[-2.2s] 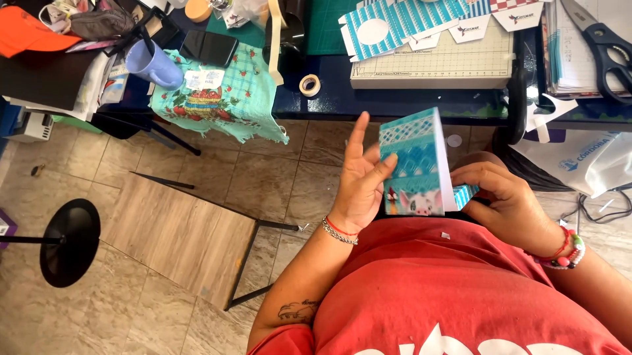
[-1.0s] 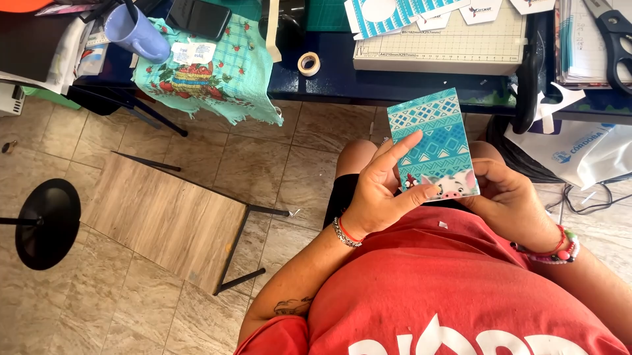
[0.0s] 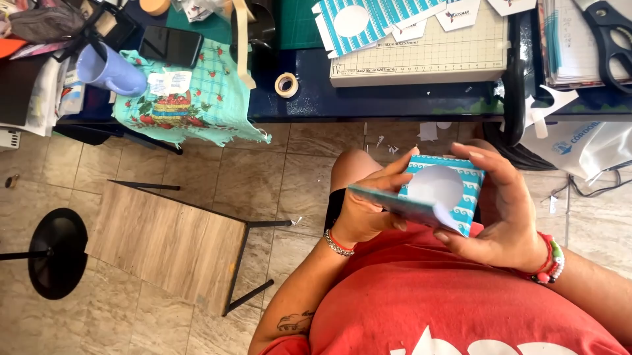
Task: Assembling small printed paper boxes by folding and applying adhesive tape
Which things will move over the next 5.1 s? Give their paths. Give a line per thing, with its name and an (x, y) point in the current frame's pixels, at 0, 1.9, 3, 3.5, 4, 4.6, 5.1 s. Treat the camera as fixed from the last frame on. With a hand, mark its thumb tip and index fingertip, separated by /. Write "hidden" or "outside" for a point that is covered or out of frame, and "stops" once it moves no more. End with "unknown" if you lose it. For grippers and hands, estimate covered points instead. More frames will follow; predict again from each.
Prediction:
blue Moana printed paper box with long flap: (434, 197) (429, 55) (433, 62) stops
small roll of tape: (286, 85) (293, 77) (424, 205) (424, 212) (419, 217) (423, 217) (408, 204)
black-handled scissors: (607, 28) (607, 28) (607, 28) (607, 28) (607, 28) (607, 28) (591, 27)
short strip of white tape: hidden hidden hidden hidden (455, 201) (468, 192) (420, 189)
left hand: (406, 223)/(411, 175) (297, 94)/(302, 92) (410, 220)/(422, 209) (429, 238)/(424, 221) (433, 221)/(437, 215) (447, 219)/(459, 210) (413, 212)/(426, 182)
right hand: (440, 235)/(473, 159) (467, 79)/(459, 67) (439, 218)/(448, 207) (457, 213)/(457, 183) (477, 196)/(500, 176) (490, 187)/(511, 161) (605, 76)/(625, 45)

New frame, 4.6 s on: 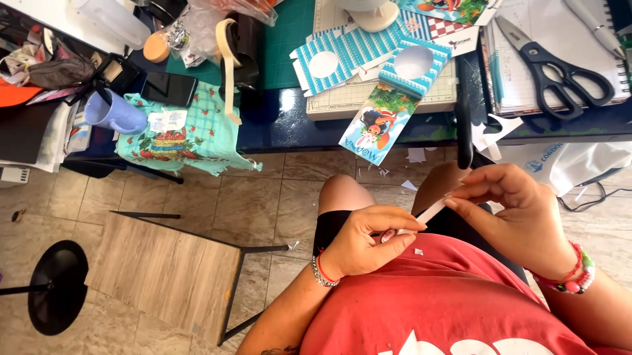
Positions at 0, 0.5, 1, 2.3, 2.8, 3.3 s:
small roll of tape: (393, 236) (378, 222) (361, 233) (288, 113) (300, 114) (300, 114)
short strip of white tape: (432, 211) (387, 210) (366, 220) (274, 80) (391, 149) (401, 95)
left hand: (414, 237)/(423, 228) (382, 231)/(391, 203) (364, 241)/(371, 205) (299, 113)/(289, 89) (371, 156)/(367, 141) (372, 91)/(369, 95)
right hand: (452, 205)/(468, 181) (560, 100)/(574, 72) unknown

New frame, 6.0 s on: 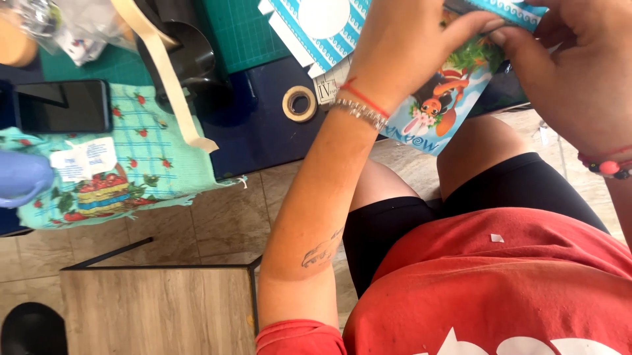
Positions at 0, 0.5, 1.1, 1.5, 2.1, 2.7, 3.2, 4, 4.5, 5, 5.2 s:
blue Moana printed paper box with long flap: (464, 64) (528, 81) outside (586, 84) (424, 33) outside outside outside outside (562, 48) (564, 63)
black-handled scissors: outside outside outside outside outside (623, 214) (586, 198) (574, 195) (583, 198) outside outside
left hand: (494, 15)/(460, 4) (485, 51)/(496, 3) outside (476, 129)/(450, 119) (455, 125)/(424, 95) (583, 183)/(587, 133) (572, 183)/(568, 130) (563, 183)/(568, 137) (568, 197)/(555, 149) (536, 177)/(493, 137) (539, 159)/(490, 153)
right hand: (501, 28)/(527, 39) (583, 59)/outside outside/(623, 73) outside unknown

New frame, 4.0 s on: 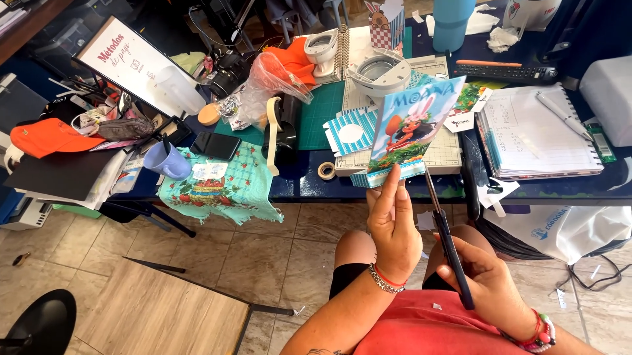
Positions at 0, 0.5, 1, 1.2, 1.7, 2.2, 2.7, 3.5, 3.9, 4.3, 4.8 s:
blue Moana printed paper box with long flap: (407, 135) (399, 143) (388, 138) (394, 144) (426, 205) (470, 230) (485, 219) (485, 235) (439, 233) (440, 238) (443, 238)
black-handled scissors: (445, 235) (445, 233) (505, 225) (540, 125) (530, 130) stops
left hand: (401, 192)/(396, 169) (402, 197)/(395, 175) (395, 191)/(382, 173) (401, 187)/(384, 182) (427, 212)/(412, 197) (411, 200)/(412, 196) (431, 220)/(417, 188) (439, 234)/(423, 198) (442, 258)/(430, 222) (445, 262)/(432, 228) (448, 263)/(438, 229)
right hand: (439, 269)/(438, 237) (434, 268)/(444, 235) (506, 238)/(499, 216) (535, 162)/(561, 140) (446, 240)/(460, 178) (463, 247)/(467, 236) (467, 252)/(463, 249) (553, 281)/(575, 316) (464, 236)/(461, 240) (472, 243)/(462, 245) (474, 244)/(463, 244)

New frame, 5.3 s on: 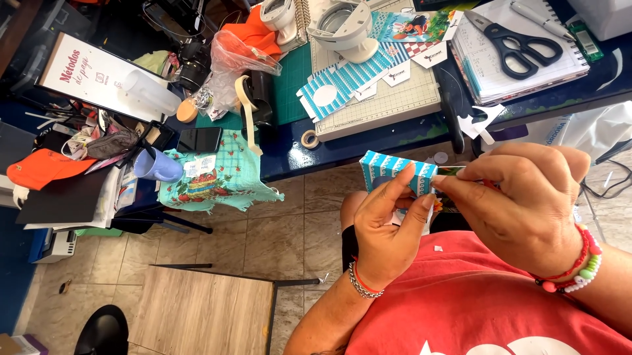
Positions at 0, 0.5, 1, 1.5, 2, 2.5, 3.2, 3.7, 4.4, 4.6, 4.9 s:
left hand: (430, 199)/(411, 166) (431, 199)/(413, 167) (430, 200)/(411, 168) (430, 200)/(413, 169) (429, 201)/(414, 168) (429, 200)/(411, 167) (427, 200)/(414, 172) (425, 199)/(413, 171) (417, 197)/(407, 168) stops
right hand: (448, 175)/(438, 178) (448, 178)/(441, 179) (448, 181)/(439, 181) (450, 181)/(440, 181) (445, 180)/(436, 181) (444, 177)/(439, 178) (440, 178)/(442, 179) (438, 176)/(446, 178) (434, 183)/(442, 181) (432, 178)/(439, 177) (432, 171)/(437, 173)

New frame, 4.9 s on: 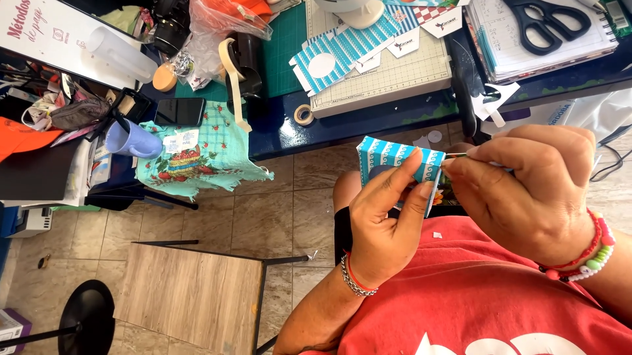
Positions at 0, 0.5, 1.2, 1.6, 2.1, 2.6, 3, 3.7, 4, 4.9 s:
blue Moana printed paper box with long flap: (425, 163) (424, 162) (423, 162) (423, 162) (420, 163) (414, 161) (419, 161) (424, 163) (421, 163) (478, 144)
left hand: (427, 187)/(418, 154) (427, 186)/(418, 155) (424, 185)/(416, 154) (425, 185)/(417, 155) (422, 184)/(413, 153) (416, 182)/(403, 149) (419, 186)/(405, 150) (422, 187)/(412, 152) (420, 186)/(408, 149) (400, 159)/(384, 124)
right hand: (450, 161)/(456, 163) (448, 161)/(455, 163) (448, 158)/(449, 161) (448, 159)/(448, 158) (443, 159)/(451, 159) (439, 169)/(448, 164) (444, 159)/(438, 160) (442, 157)/(446, 163) (440, 170)/(449, 174) (466, 203)/(445, 181)

